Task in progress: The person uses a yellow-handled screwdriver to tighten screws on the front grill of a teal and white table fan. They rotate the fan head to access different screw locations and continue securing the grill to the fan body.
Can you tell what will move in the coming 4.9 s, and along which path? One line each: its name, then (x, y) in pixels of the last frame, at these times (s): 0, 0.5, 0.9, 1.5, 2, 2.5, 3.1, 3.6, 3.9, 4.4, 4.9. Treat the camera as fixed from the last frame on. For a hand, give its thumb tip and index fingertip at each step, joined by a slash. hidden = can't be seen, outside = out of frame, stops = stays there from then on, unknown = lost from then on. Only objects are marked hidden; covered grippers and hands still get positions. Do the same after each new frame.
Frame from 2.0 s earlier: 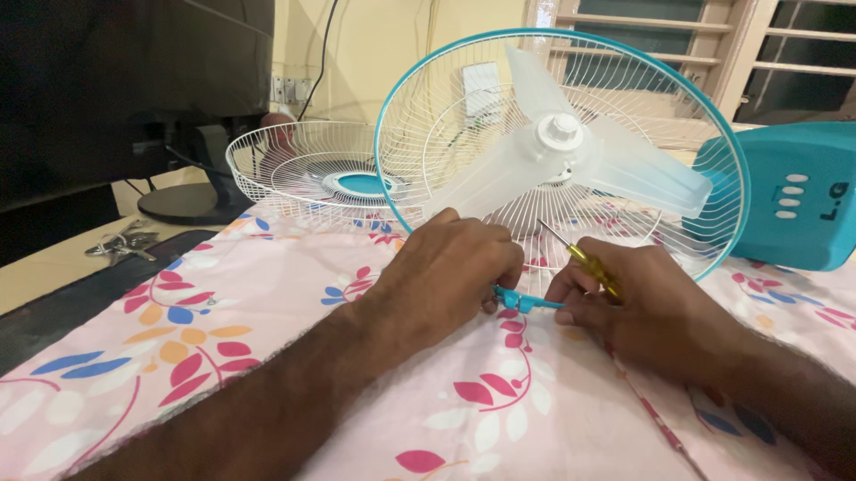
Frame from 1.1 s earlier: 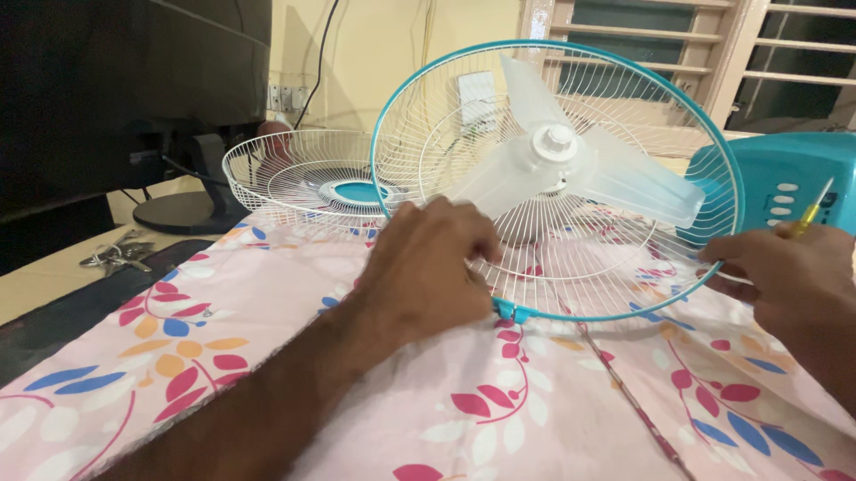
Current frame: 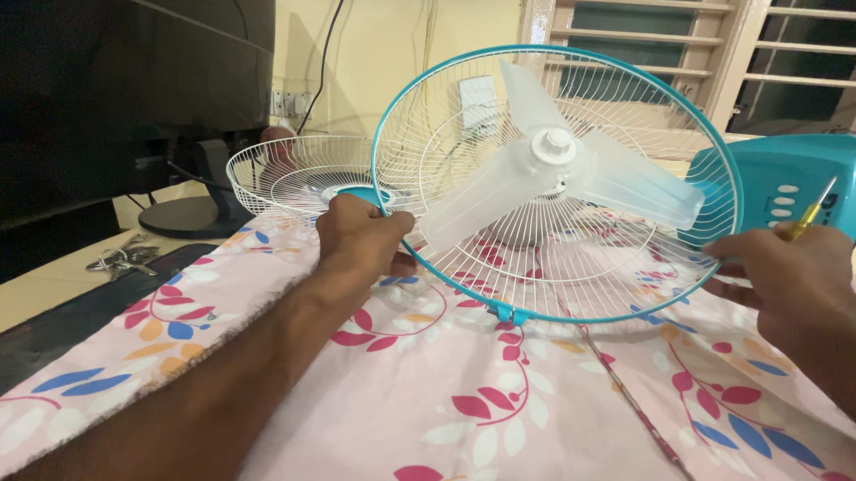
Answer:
yellow-handled screwdriver: (808, 216) (567, 271) (582, 268) (595, 263) (603, 241) (637, 232) (596, 278) (593, 278) stops
teal plastic grill rim ring: (511, 315) (513, 314) (512, 315) (517, 304) (522, 278) (518, 270) (502, 243) stops
left hand: (407, 222)/(399, 241) (480, 320)/(484, 293) (476, 290)/(480, 296) (489, 301)/(498, 292) (524, 300)/(511, 273) (510, 285)/(511, 261) (500, 256)/(495, 240) (508, 260)/(497, 245) stops
right hand: (726, 277)/(721, 255) (557, 339)/(564, 305) (562, 331)/(594, 302) (569, 317)/(593, 293) (563, 287)/(605, 264) (581, 271)/(608, 253) (573, 288)/(597, 277) (565, 286)/(583, 272) (564, 287)/(583, 277) (564, 290)/(587, 277) (569, 287)/(579, 269)

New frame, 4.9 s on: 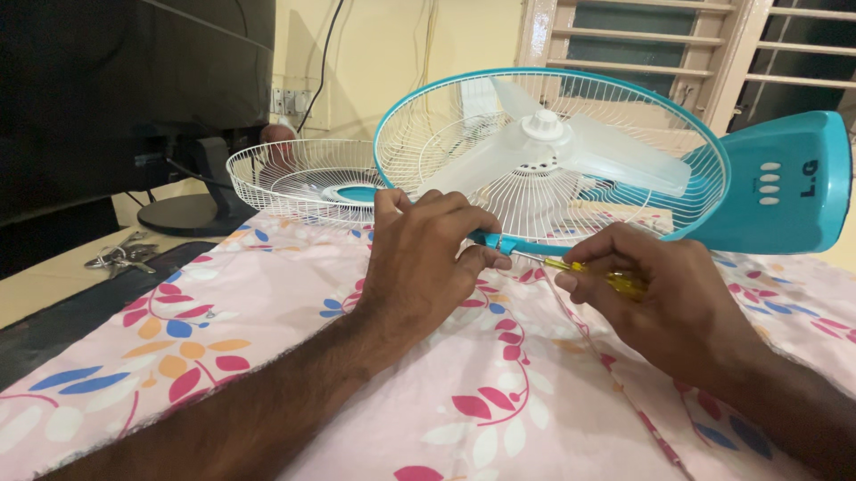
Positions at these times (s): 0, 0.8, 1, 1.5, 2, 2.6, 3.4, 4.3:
yellow-handled screwdriver: (583, 269) (582, 273) (560, 264) (584, 270) (583, 274) (588, 276) (591, 259) (592, 247)
teal plastic grill rim ring: (500, 242) (499, 248) (502, 248) (499, 248) (501, 252) (502, 255) (521, 299) (527, 287)
left hand: (498, 256)/(494, 242) (493, 257)/(492, 248) (499, 261)/(492, 248) (496, 261)/(491, 248) (499, 266)/(492, 251) (501, 267)/(493, 255) (520, 330)/(512, 292) (499, 288)/(507, 273)
right hand: (564, 281)/(575, 263) (562, 285)/(588, 277) (569, 269)/(583, 282) (560, 282)/(586, 272) (559, 291)/(597, 271) (558, 277)/(585, 277) (557, 313)/(581, 285) (557, 298)/(586, 263)

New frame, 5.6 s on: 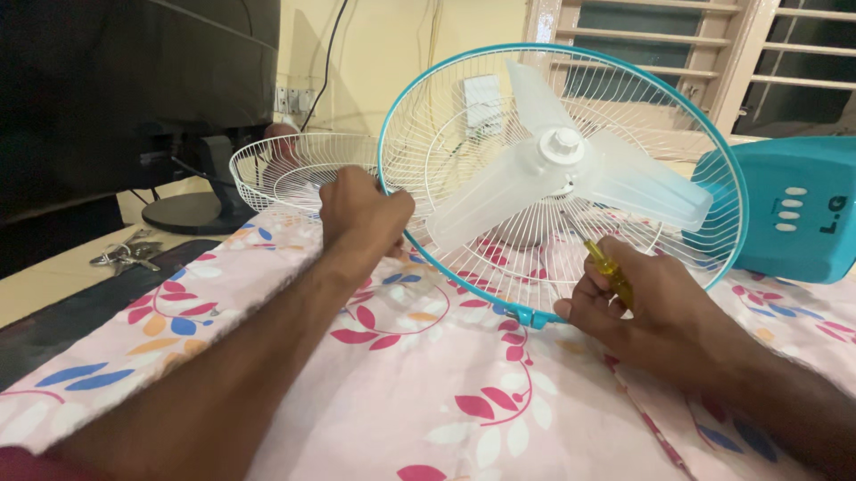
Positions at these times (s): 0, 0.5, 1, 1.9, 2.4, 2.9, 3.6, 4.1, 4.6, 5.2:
yellow-handled screwdriver: (601, 259) (593, 265) (602, 264) (663, 203) (662, 203) (582, 110) (549, 129) (550, 128) (546, 131) (550, 121)
left hand: (401, 197)/(390, 214) (402, 191)/(382, 204) (396, 196)/(385, 198) (419, 192)/(377, 191) (472, 203)/(409, 147) (500, 260)/(457, 212) (476, 238)/(452, 200) (427, 176)/(418, 159) (465, 198)/(429, 206) (514, 261)/(528, 237)
right hand: (560, 308)/(600, 309) (558, 306)/(595, 313) (563, 328)/(586, 309) (602, 245)/(635, 224) (602, 232)/(633, 238) (539, 147)/(586, 132) (537, 141)/(569, 146) (543, 149)/(569, 139) (536, 142)/(570, 141) (538, 125)/(569, 145)

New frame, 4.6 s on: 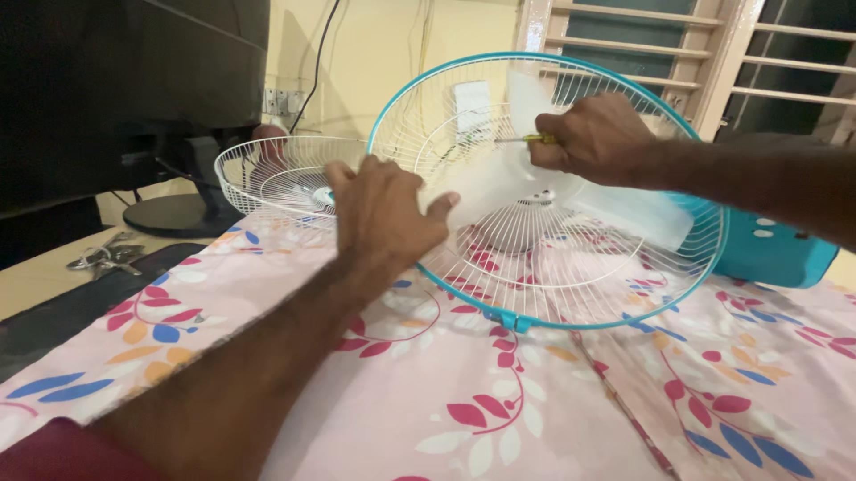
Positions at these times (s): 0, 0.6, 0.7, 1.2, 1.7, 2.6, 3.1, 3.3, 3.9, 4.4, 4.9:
yellow-handled screwdriver: (536, 138) (541, 127) (536, 133) (552, 144) (538, 135) (552, 138) (548, 140) (551, 137) (550, 142) (547, 123) (535, 131)
left hand: (456, 203)/(420, 210) (503, 266)/(517, 242) (474, 227)/(475, 189) (490, 226)/(438, 126) (530, 262)/(503, 221) (601, 340)/(602, 299) (579, 278)/(529, 273) (484, 230)/(464, 213) (473, 234)/(452, 188) (506, 206)/(468, 177) (509, 249)/(453, 220)
right hand: (527, 148)/(560, 148) (530, 131)/(560, 151) (528, 140)/(554, 148) (549, 165)/(548, 141) (530, 146)/(573, 150) (539, 157)/(558, 134) (524, 147)/(569, 146) (525, 142)/(572, 159) (528, 158)/(562, 146) (538, 128)/(572, 145) (529, 137)/(568, 159)

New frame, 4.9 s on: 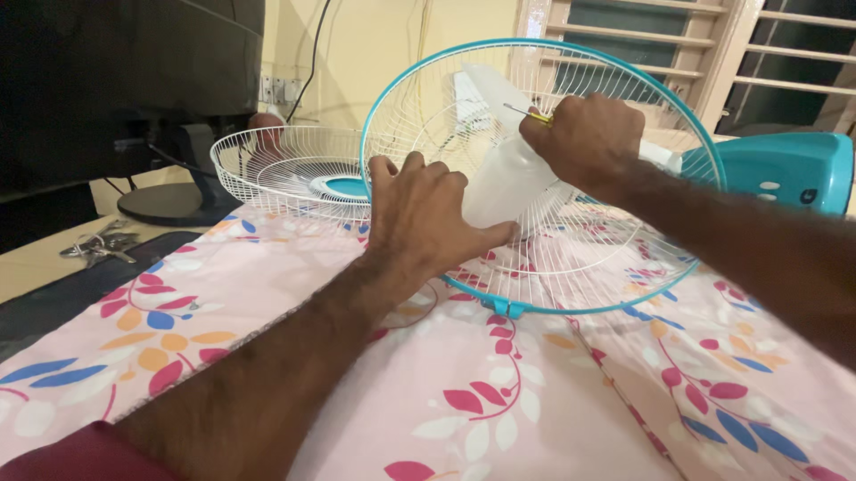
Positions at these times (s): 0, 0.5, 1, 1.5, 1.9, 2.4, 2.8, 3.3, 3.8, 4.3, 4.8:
yellow-handled screwdriver: (538, 118) (542, 121) (546, 117) (550, 110) (545, 114) (543, 118) (541, 117) (542, 115) (541, 115) (542, 116) (570, 150)
left hand: (510, 237)/(454, 207) (452, 182)/(396, 148) (439, 174)/(422, 168) (543, 259)/(493, 188) (534, 259)/(496, 173) (521, 259)/(481, 160) (482, 245)/(444, 140) (460, 228)/(415, 132) (470, 240)/(416, 216) (493, 256)/(436, 251) (515, 335)/(464, 288)
right hand: (532, 124)/(571, 147) (533, 130)/(576, 147) (536, 126)/(573, 153) (538, 117)/(576, 133) (529, 121)/(568, 143) (530, 125)/(571, 151) (532, 124)/(565, 151) (531, 123)/(572, 155) (532, 124)/(569, 154) (533, 124)/(568, 149) (541, 155)/(573, 183)

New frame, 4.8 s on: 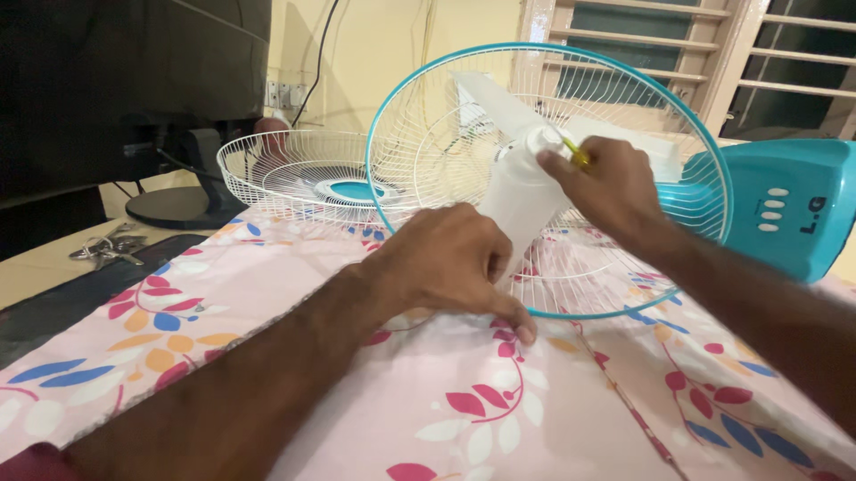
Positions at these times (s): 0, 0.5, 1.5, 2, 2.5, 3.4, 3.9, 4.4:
yellow-handled screwdriver: (574, 151) (768, 197) (751, 191) (773, 186) (756, 127) (782, 97) (766, 96) (752, 98)
teal plastic grill rim ring: (516, 309) (514, 308) (515, 330) (519, 322) (516, 321) (523, 317) stops
left hand: (519, 336)/(468, 290) (382, 180)/(371, 206) (414, 179)/(349, 160) (395, 155)/(367, 173) (384, 163)/(369, 148) (379, 154)/(369, 158) (376, 151)/(366, 158) (375, 148)/(374, 167)
right hand: (545, 157)/(577, 184) (701, 221)/(718, 229) (698, 226)/(732, 233) (711, 196)/(729, 219) (700, 158)/(724, 168) (722, 119)/(739, 131) (707, 128)/(741, 128) (699, 126)/(717, 133)

